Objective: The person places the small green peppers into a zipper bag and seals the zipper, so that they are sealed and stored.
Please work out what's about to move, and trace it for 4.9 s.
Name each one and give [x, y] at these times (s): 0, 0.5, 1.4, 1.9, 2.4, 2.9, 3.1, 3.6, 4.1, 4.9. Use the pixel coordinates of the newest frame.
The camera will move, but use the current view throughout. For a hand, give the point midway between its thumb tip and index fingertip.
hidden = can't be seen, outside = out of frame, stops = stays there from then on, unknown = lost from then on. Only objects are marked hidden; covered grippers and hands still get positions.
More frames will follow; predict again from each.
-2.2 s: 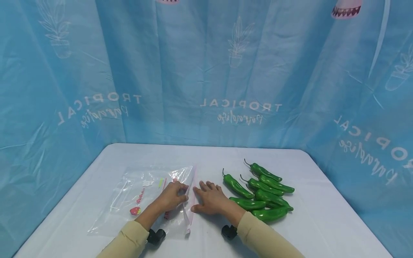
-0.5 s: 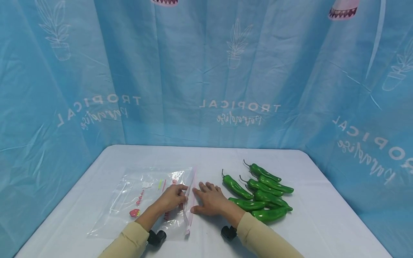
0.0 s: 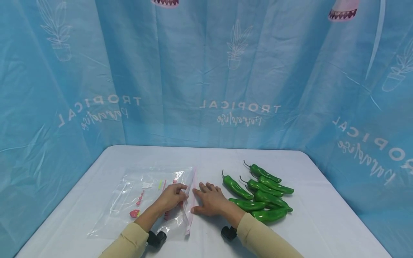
left hand: [184, 191] [184, 190] [181, 188] [179, 188] [178, 186] [175, 185] [174, 184] [172, 183] [171, 181] [168, 180]

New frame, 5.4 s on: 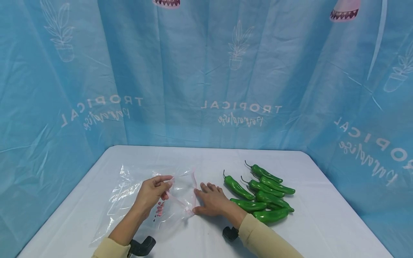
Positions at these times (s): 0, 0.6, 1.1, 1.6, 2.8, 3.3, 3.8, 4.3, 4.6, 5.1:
clear plastic zipper bag: [146, 201] [145, 202] [145, 202] [146, 202] [144, 204] [144, 202] [145, 200] [148, 198] [149, 197] [153, 195]
left hand: [167, 180] [166, 179] [165, 180] [167, 181] [166, 178] [165, 176] [163, 172] [161, 169] [162, 168] [162, 165]

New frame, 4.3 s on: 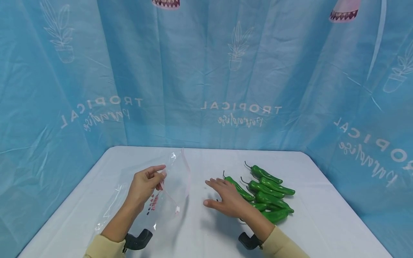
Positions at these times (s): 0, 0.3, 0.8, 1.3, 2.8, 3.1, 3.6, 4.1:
clear plastic zipper bag: [147, 199] [149, 197] [152, 196] [154, 195] [157, 193] stops
left hand: [161, 170] [162, 169] [162, 166] [161, 165] [162, 162] stops
right hand: [201, 190] [209, 192] [219, 193] [230, 198] [264, 213] [265, 215] [270, 217] [270, 222]

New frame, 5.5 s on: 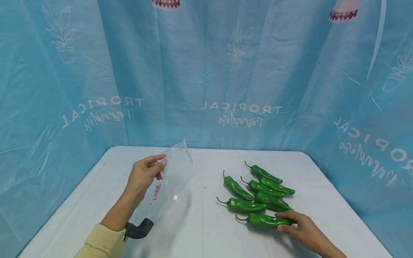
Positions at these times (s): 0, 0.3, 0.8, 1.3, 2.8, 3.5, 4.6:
green pepper: [268, 221] [267, 217] [258, 203] [250, 193] [217, 172] [207, 171] [198, 172]
right hand: [270, 220] [267, 215] [260, 202] [253, 191] [220, 172] [210, 170] [201, 169]

